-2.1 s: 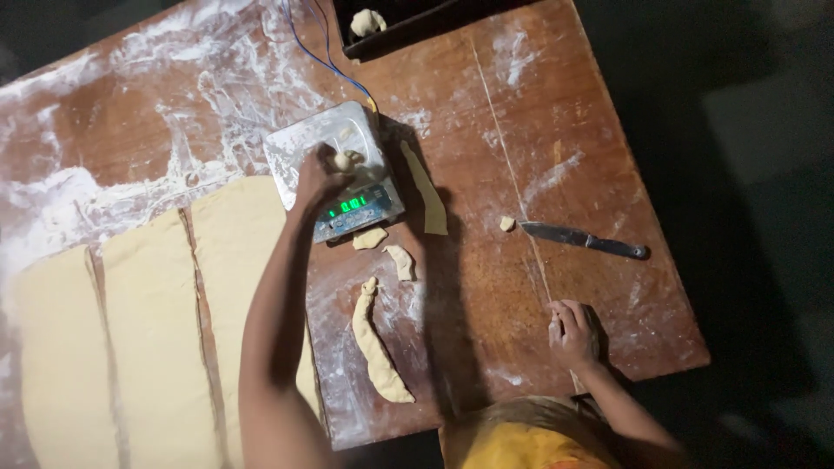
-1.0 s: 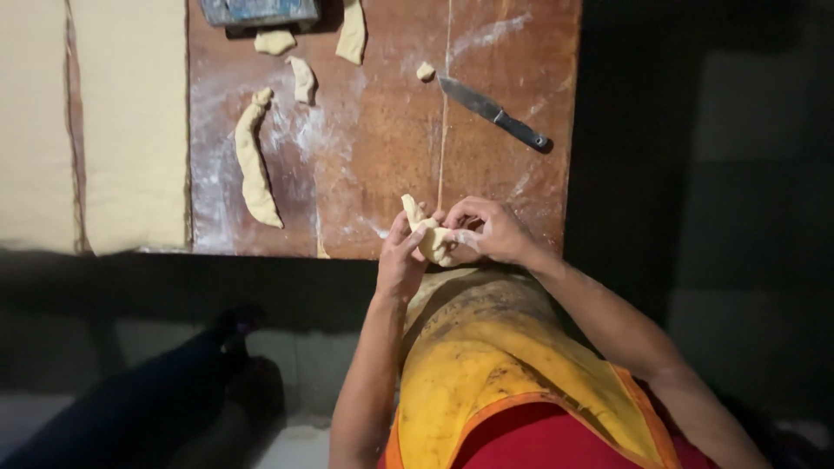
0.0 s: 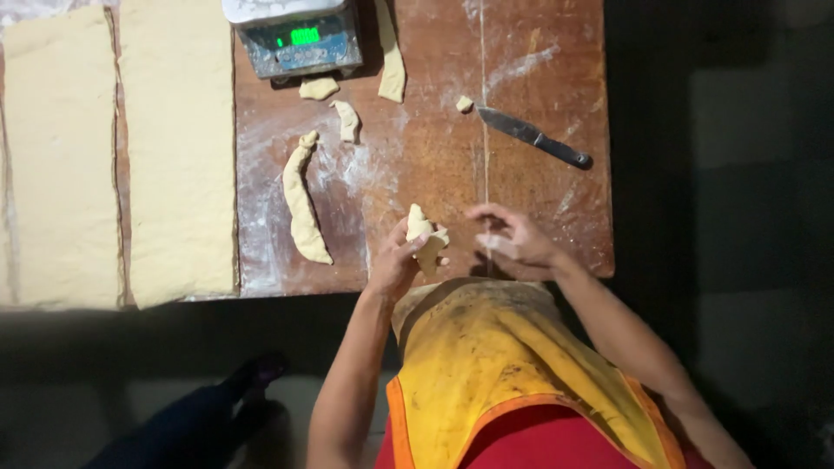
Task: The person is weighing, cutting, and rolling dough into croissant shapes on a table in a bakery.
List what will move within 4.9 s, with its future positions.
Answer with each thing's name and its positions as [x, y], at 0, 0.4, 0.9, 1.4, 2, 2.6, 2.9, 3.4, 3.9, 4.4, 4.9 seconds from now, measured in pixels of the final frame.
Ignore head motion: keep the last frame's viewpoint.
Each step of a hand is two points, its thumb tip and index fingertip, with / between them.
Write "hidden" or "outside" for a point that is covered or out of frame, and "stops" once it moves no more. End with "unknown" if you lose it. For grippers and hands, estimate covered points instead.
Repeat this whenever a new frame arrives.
croissant dough piece: [424, 237] [422, 222] [436, 248] [441, 234] [441, 228] [451, 239] [449, 221] [458, 212] [463, 229] [456, 235] [454, 227]
left hand: [424, 233]/[429, 221] [444, 238]/[436, 215] [421, 235]/[431, 231] [439, 233]/[442, 220] [437, 225]/[441, 209] [444, 222]/[461, 220] [466, 222]/[465, 217] [454, 232]/[454, 208] [462, 247]/[457, 224] [445, 269]/[438, 240] [453, 260]/[434, 228]
right hand: [480, 239]/[469, 218] [442, 243]/[429, 228] [473, 243]/[467, 241] [467, 248]/[453, 222] [453, 233]/[446, 226] [478, 243]/[472, 233] [480, 234]/[476, 219] [510, 223]/[513, 214] [476, 245]/[465, 223] [479, 269]/[478, 229] [477, 260]/[474, 217]

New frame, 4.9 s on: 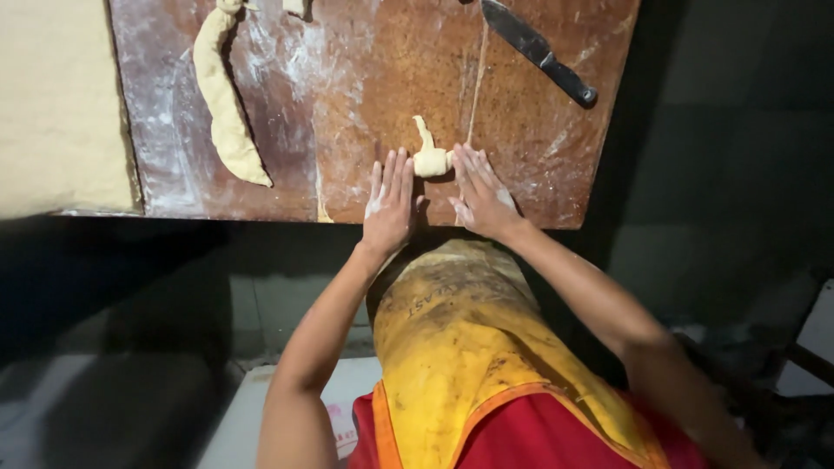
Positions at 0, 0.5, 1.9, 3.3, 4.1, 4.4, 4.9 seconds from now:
croissant dough piece: [430, 160] [436, 180] [437, 42] [434, 139] [435, 160] [435, 168] [435, 155]
left hand: [423, 198]/[406, 158] [411, 203]/[414, 176] [436, 67]/[435, 45] [431, 189]/[446, 175] [415, 195]/[422, 177] [417, 218]/[426, 189] [444, 212]/[417, 163]
right hand: [450, 201]/[456, 153] [462, 189]/[455, 170] [454, 83]/[444, 44] [431, 110]/[447, 80] [453, 196]/[457, 173] [450, 221]/[458, 184] [442, 221]/[458, 168]

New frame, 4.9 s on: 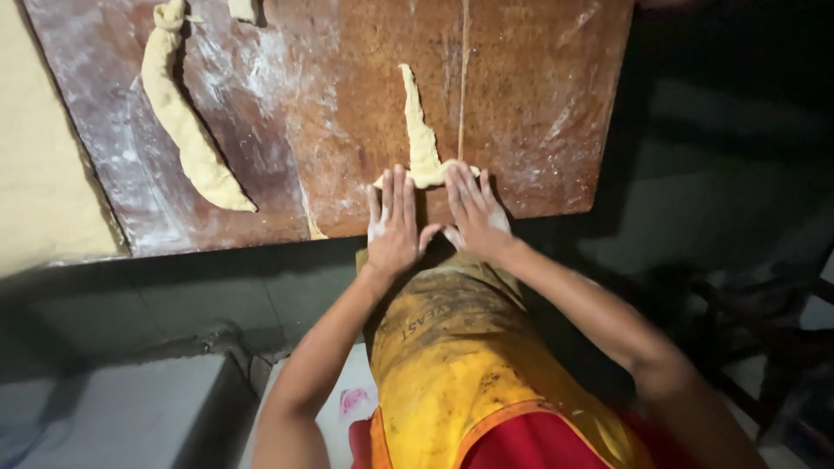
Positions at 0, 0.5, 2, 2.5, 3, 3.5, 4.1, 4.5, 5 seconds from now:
croissant dough piece: [425, 159] [422, 150] [411, 98] [411, 82] [410, 88] [410, 84] [408, 56] [410, 43] [409, 29]
left hand: [443, 220]/[407, 171] [432, 203]/[394, 152] [411, 140]/[378, 91] [390, 118]/[363, 74] [373, 145]/[371, 89] [408, 124]/[343, 78] [419, 121]/[356, 63] [410, 101]/[338, 48] [411, 84]/[340, 33]
right hand: [442, 226]/[451, 171] [434, 206]/[447, 151] [437, 143]/[441, 85] [442, 113]/[451, 60] [440, 123]/[447, 69] [439, 128]/[470, 58] [430, 108]/[460, 33] [436, 102]/[469, 25] [435, 90]/[468, 13]

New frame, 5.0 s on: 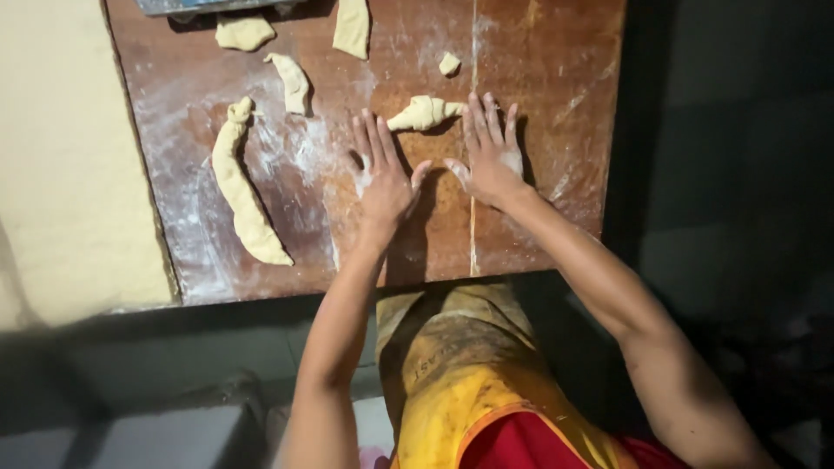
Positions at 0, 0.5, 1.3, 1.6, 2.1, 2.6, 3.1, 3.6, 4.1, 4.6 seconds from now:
croissant dough piece: [424, 113] [422, 110] [424, 102] [423, 88] [423, 92] [426, 84] [434, 85] [435, 83] [417, 98] [410, 96]
left hand: [425, 156]/[367, 117] [424, 159]/[363, 119] [425, 141]/[368, 99] [407, 123]/[353, 81] [416, 143]/[374, 98] [388, 109]/[330, 72] [421, 115]/[372, 72] [376, 96]/[350, 66] [343, 126]/[337, 120] [360, 139]/[351, 125]
right hand: [445, 160]/[472, 99] [456, 147]/[493, 85] [445, 138]/[474, 82] [463, 107]/[496, 51] [452, 140]/[485, 83] [478, 95]/[522, 43] [462, 117]/[489, 63] [496, 100]/[528, 55] [521, 97]/[542, 58] [462, 111]/[471, 71]

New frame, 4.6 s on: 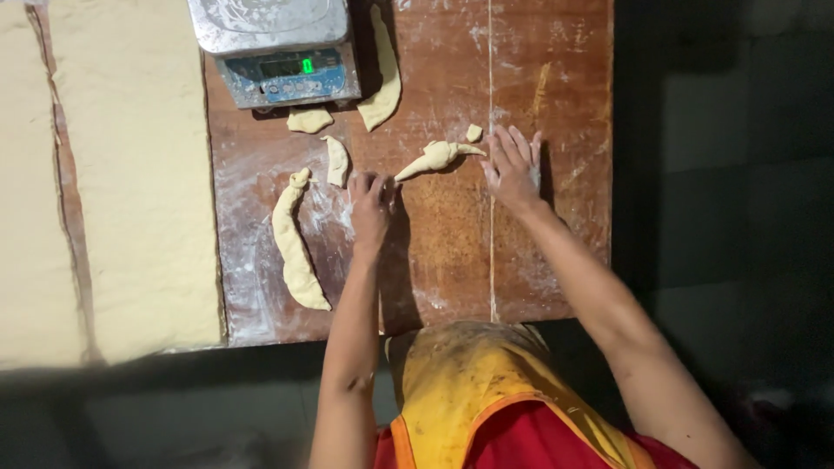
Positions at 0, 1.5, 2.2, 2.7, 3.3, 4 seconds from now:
croissant dough piece: [439, 155] [439, 151] [436, 135] [429, 138] [435, 151] [444, 150]
left hand: [398, 188]/[391, 177] [414, 162]/[408, 150] [433, 164]/[399, 132] [411, 158]/[406, 142] [418, 169]/[408, 166] [437, 151]/[437, 132]
right hand: [482, 168]/[489, 136] [467, 149]/[464, 133] [458, 159]/[464, 122] [459, 147]/[460, 122] [453, 163]/[466, 150] [458, 161]/[458, 143]

